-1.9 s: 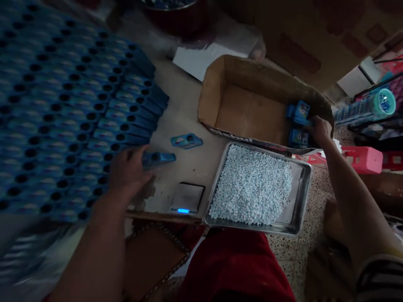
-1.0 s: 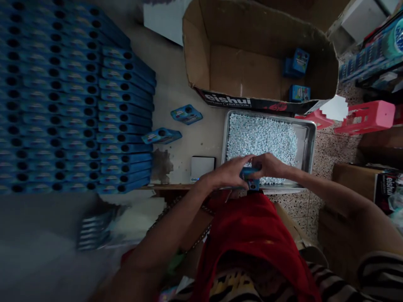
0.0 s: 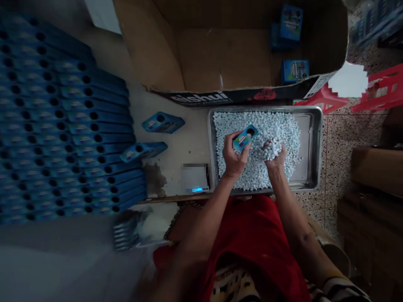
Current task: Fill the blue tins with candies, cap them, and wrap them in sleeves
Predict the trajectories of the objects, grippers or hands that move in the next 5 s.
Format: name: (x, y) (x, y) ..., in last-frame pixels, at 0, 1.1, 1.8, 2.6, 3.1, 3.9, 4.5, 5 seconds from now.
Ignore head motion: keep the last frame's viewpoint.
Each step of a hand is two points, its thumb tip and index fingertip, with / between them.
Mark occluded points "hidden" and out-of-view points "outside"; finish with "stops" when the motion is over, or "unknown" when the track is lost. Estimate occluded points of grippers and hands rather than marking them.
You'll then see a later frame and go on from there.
blue candy tin: (245, 138) (243, 148) (229, 157) (227, 155) (231, 154) (230, 156) (225, 157) (225, 159)
left hand: (249, 143)/(244, 133) (242, 154)/(243, 144) (230, 161)/(229, 152) (232, 159)/(231, 149) (231, 157)/(229, 147) (234, 162)/(230, 151) (226, 161)/(226, 152) (234, 162)/(228, 153)

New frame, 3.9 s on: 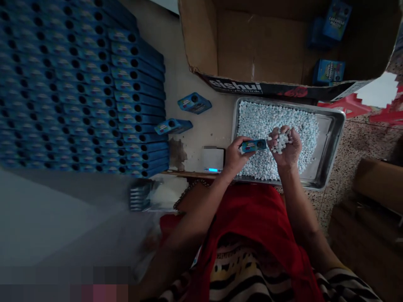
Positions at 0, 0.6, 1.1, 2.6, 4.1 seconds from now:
blue candy tin: (253, 146) (249, 146) (249, 148) (246, 150) (183, 168)
left hand: (253, 152)/(251, 141) (246, 150)/(249, 141) (253, 152)/(249, 142) (254, 154)/(250, 145) (180, 196)/(179, 190)
right hand: (292, 127)/(281, 135) (294, 125)/(287, 142) (292, 137)/(289, 148) (284, 149)/(289, 149) (191, 169)/(203, 160)

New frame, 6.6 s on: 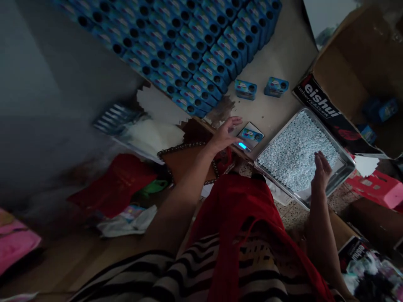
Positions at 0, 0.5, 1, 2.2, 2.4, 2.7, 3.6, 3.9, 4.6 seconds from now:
blue candy tin: (252, 134) (252, 134) (252, 134) (257, 138) (262, 138) (259, 137) (273, 150) (256, 129) (247, 93)
left hand: (243, 141)/(241, 120) (211, 145)/(209, 136) (211, 147)/(212, 136) (258, 143)/(265, 142) (262, 147)/(268, 146) (257, 142)/(264, 141) (266, 149)/(272, 144) (257, 133)/(255, 123) (245, 116)/(250, 93)
right hand: (316, 157)/(315, 154) (292, 154)/(295, 149) (296, 158)/(298, 155) (272, 143)/(271, 143) (274, 148)/(271, 142) (269, 144)/(267, 140) (283, 156)/(281, 149) unknown

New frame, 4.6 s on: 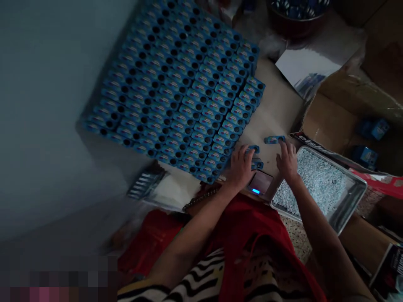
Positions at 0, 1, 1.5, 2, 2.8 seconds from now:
blue candy tin: (251, 150) (258, 136) hidden hidden hidden
blue candy tin: (256, 164) (258, 135) hidden hidden hidden
blue candy tin: (275, 140) (259, 129) hidden hidden hidden
left hand: (254, 169)/(254, 152) (255, 141)/(261, 119) unknown
right hand: (279, 156)/(277, 143) (275, 61)/(275, 62) (299, 124)/(296, 123) (297, 142)/(294, 143) (262, 182)/(258, 175)

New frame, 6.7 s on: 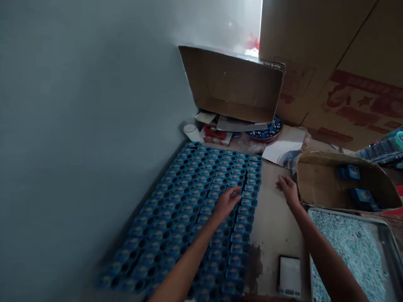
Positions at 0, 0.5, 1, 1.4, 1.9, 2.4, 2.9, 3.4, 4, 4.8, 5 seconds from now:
round bowl of blue caps: (264, 130) (264, 130) (262, 129) (267, 139) (265, 159) (261, 186) (236, 163) stops
large empty cardboard box: (232, 84) (232, 84) (232, 83) (234, 84) (238, 94) (238, 102) stops
left hand: (241, 195)/(241, 189) (242, 133)/(244, 128) (245, 121)/(247, 117) (246, 119)/(249, 115) (247, 123)/(244, 127) (220, 146)/(218, 142) (225, 165)/(225, 158) (232, 155)/(235, 155) (224, 153)/(231, 152) (227, 152)/(232, 151) (218, 153)/(230, 152)
right hand: (279, 177)/(278, 179) (269, 141)/(269, 143) (265, 137)/(266, 135) (276, 153)/(276, 151) unknown

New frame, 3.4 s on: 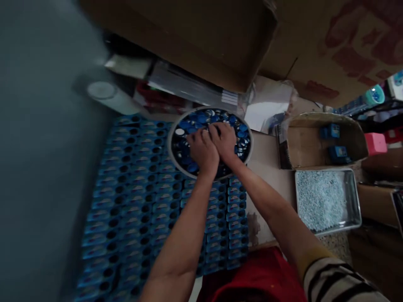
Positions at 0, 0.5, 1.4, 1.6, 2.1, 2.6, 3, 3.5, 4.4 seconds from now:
handful of blue and silver caps: (207, 134) (199, 144) (206, 137) (201, 140) (206, 248) (219, 284) (227, 274) (235, 255) (228, 259)
left hand: (205, 131)/(209, 129) (192, 128)/(203, 127) (196, 126)/(204, 126) (182, 131)/(202, 128) (187, 244)/(200, 233) (207, 281)/(213, 266) (216, 268)/(223, 259) (227, 249)/(236, 240) (221, 251)/(226, 245)
right hand: (211, 127)/(209, 129) (196, 139)/(187, 141) (242, 144)/(241, 138) (253, 167)/(253, 163) (255, 240)/(252, 240) (246, 246)/(247, 242) (244, 249)/(238, 243) (242, 257)/(238, 251) (244, 239)/(243, 238)

